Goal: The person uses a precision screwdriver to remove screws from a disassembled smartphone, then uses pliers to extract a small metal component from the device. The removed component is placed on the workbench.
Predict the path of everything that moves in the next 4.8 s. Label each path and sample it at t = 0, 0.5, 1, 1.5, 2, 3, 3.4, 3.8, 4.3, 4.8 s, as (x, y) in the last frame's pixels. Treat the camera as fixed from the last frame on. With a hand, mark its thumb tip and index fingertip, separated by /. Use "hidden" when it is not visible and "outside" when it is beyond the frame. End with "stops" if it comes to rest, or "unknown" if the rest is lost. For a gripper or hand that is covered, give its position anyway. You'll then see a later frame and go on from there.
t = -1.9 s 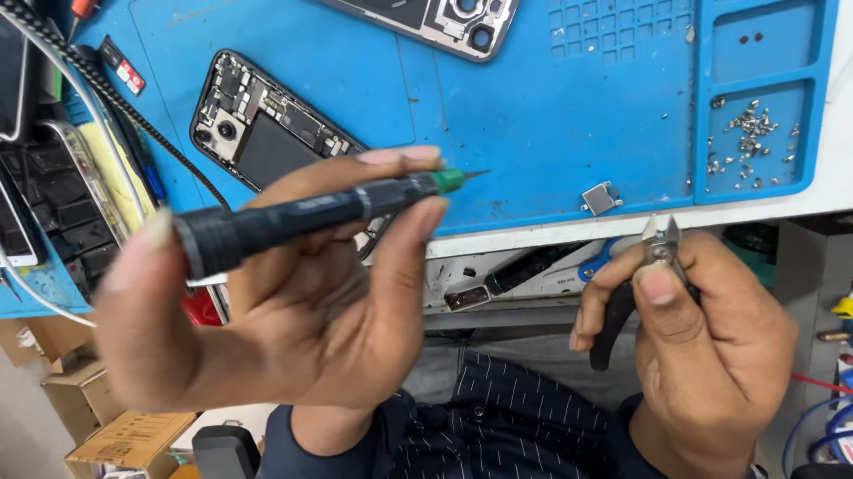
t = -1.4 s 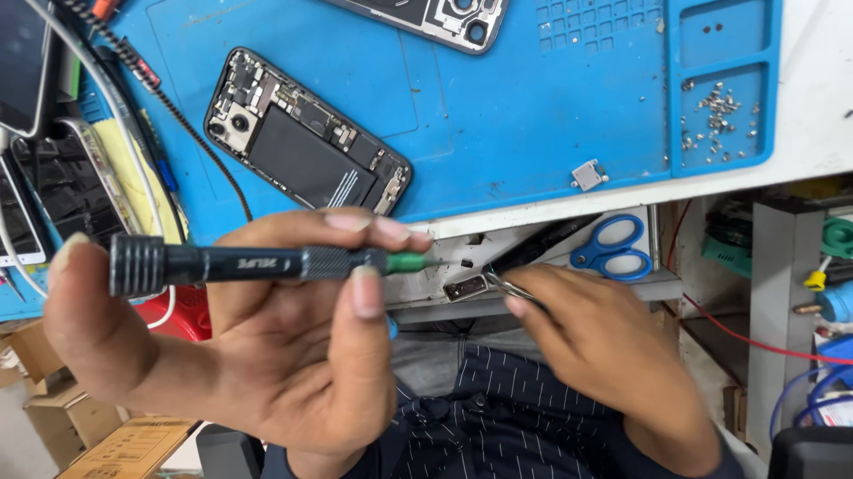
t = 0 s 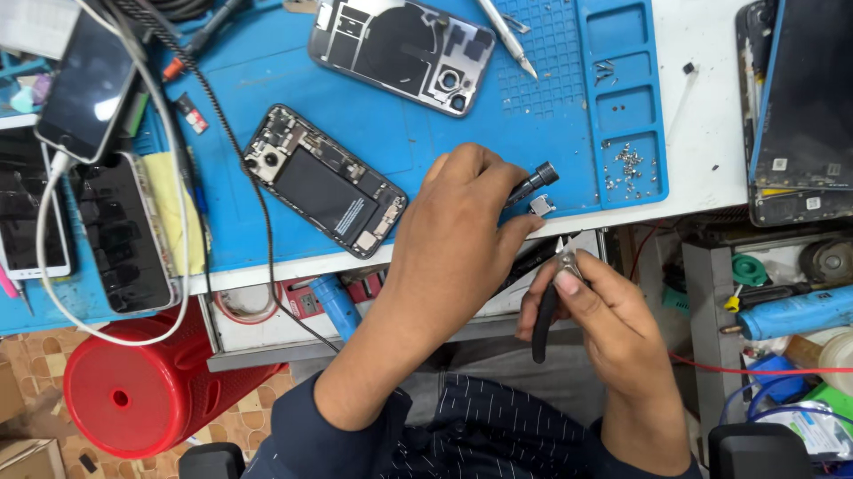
black precision screwdriver with green collar: (517, 190) (522, 194) (507, 213) (516, 266) (511, 276) (516, 267) (407, 244) (569, 318) (599, 272) (601, 277)
black-handled cutting pliers: (557, 286) (570, 273) (569, 277) (592, 355) (585, 370) (590, 348) (591, 318) stops
small square metal component: (541, 206) (548, 205) (553, 214) (564, 291) (558, 311) (561, 298) (553, 283) (562, 279) (562, 284) (566, 285)
left hand: (532, 223)/(518, 184) (539, 218)/(525, 185) (545, 229)/(525, 196) (559, 287)/(547, 251) (563, 293)/(548, 262) (563, 295)/(548, 258) (406, 256)/(444, 242) (510, 358)/(520, 340) (606, 348)/(606, 315) (613, 335)/(613, 298)
right hand: (568, 277)/(536, 289) (574, 259)/(546, 281) (571, 271)/(546, 298) (581, 349)/(566, 363) (582, 375)/(563, 379) (587, 343)/(561, 347) (587, 317)/(571, 347) (599, 316)/(572, 345) (593, 340)/(589, 301) (605, 338)/(600, 306)

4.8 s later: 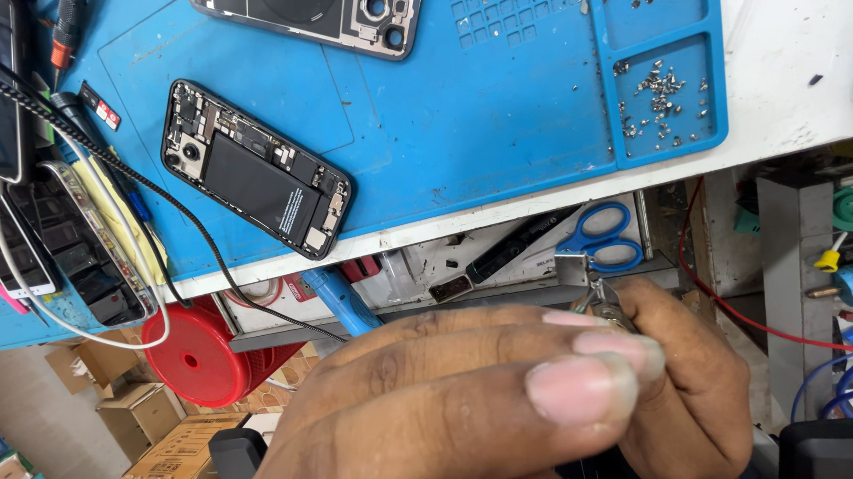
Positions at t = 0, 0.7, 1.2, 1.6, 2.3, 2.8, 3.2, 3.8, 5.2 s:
black precision screwdriver with green collar: (572, 321) (583, 321) (600, 324) (581, 365) (349, 279) (401, 236) (336, 228) hidden (325, 194)
black-handled cutting pliers: (606, 306) (605, 293) (609, 290) (598, 296) (511, 246) (497, 234) (497, 229) (512, 224) (516, 232)
small square metal component: (572, 269) (571, 253) (574, 247) (562, 250) (479, 201) (469, 184) (469, 180) hidden (493, 105)
left hand: (576, 437)/(574, 381) (607, 436)/(615, 392) (636, 418)/(636, 376) (602, 408)/(565, 359) (406, 283)/(350, 209) (451, 261)/(364, 203) (427, 245)/(263, 157) (439, 249)/(350, 164) (374, 207)/(245, 159)
right hand: (617, 348)/(619, 293) (596, 322)/(593, 287) (620, 313)/(572, 294) (602, 316)/(572, 302) (509, 264)/(494, 295) (494, 250)/(484, 281) (496, 248)/(476, 266) (505, 232)/(490, 259) (508, 232)/(494, 263)

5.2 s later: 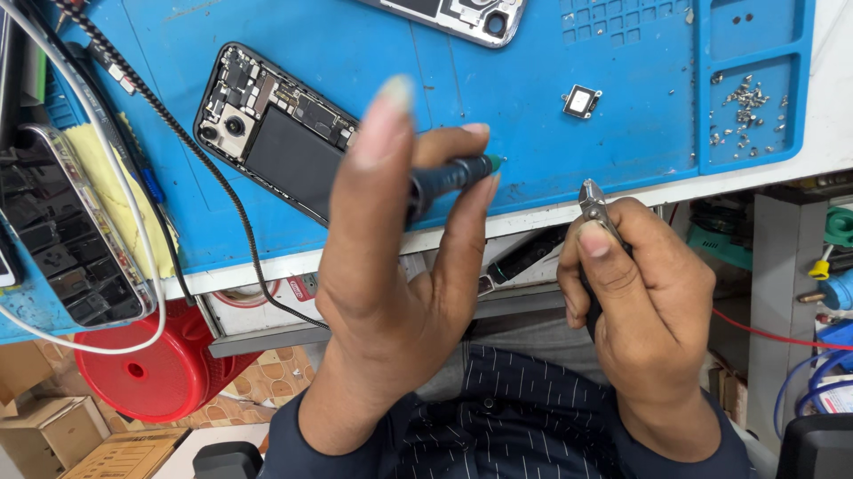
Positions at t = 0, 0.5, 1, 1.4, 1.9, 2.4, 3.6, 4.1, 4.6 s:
black precision screwdriver with green collar: (446, 177) (518, 302) (539, 292) (506, 289) (419, 264) (462, 292) (373, 372) (461, 307) (505, 236)
black-handled cutting pliers: (598, 229) (615, 234) (640, 257) (663, 270) (611, 258) (553, 229) (520, 209) hidden hidden
left hand: (474, 195)/(393, 129) (549, 229)/(545, 180) (562, 260)/(561, 227) (562, 262)/(570, 219) (470, 249)/(502, 215) (446, 327)/(466, 256) (351, 452)/(360, 434) (380, 422)/(373, 401) (304, 432)/(265, 394)
right hand: (596, 229)/(568, 261) (620, 239)/(587, 266) (643, 259)/(608, 288) (665, 272)/(628, 300) (613, 261)/(584, 295) (530, 232)/(538, 264) (532, 209)/(535, 153) (489, 350)/(482, 306) (497, 272)/(492, 256)

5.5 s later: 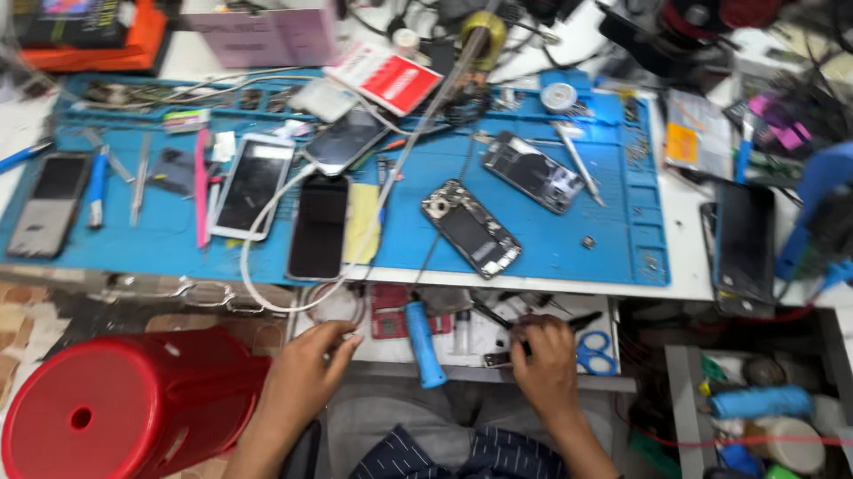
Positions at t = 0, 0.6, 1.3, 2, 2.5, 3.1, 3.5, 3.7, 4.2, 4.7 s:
black precision screwdriver with blue collar: (381, 186) (381, 186) (381, 186) (381, 186) (381, 186) (381, 186) (370, 188) (364, 188) (522, 394) (545, 361)
left hand: (360, 338)/(352, 326) (363, 349)/(350, 332) (354, 364)/(336, 346) (358, 379)/(335, 363) (361, 375)/(339, 358) (372, 183)/(356, 184) (391, 164)/(370, 155) (359, 143)/(342, 149) (521, 406)/(526, 376) (555, 360)/(550, 307)
right hand: (516, 339)/(521, 329) (560, 367)/(562, 365) (563, 400)/(567, 398) (472, 415)/(484, 391) (398, 386)/(424, 338) (430, 404)/(432, 379) (494, 415)/(494, 392) (511, 405)/(508, 387) (510, 399)/(509, 349) (521, 371)/(531, 344)

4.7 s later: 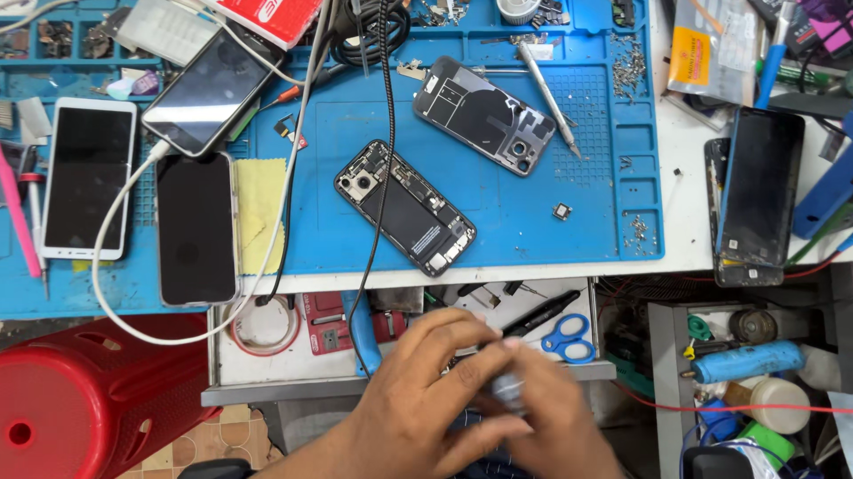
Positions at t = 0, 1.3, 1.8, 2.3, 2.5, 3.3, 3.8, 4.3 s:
black precision screwdriver with blue collar: (504, 386) (644, 305) (662, 245) (638, 253) (633, 251) (643, 258) (666, 269) (631, 249)
left hand: (509, 423)/(501, 353) (479, 376)/(490, 346) (503, 387)/(493, 358) (501, 383)/(502, 355) (503, 382)/(502, 351) (499, 375)/(494, 352) stops
right hand: (477, 389)/(488, 359) (562, 306)/(598, 286) (608, 251)/(712, 228) (578, 245)/(612, 227) (573, 243)/(613, 222) (579, 252)/(604, 232) (595, 280)/(604, 261) (567, 241)/(591, 221)

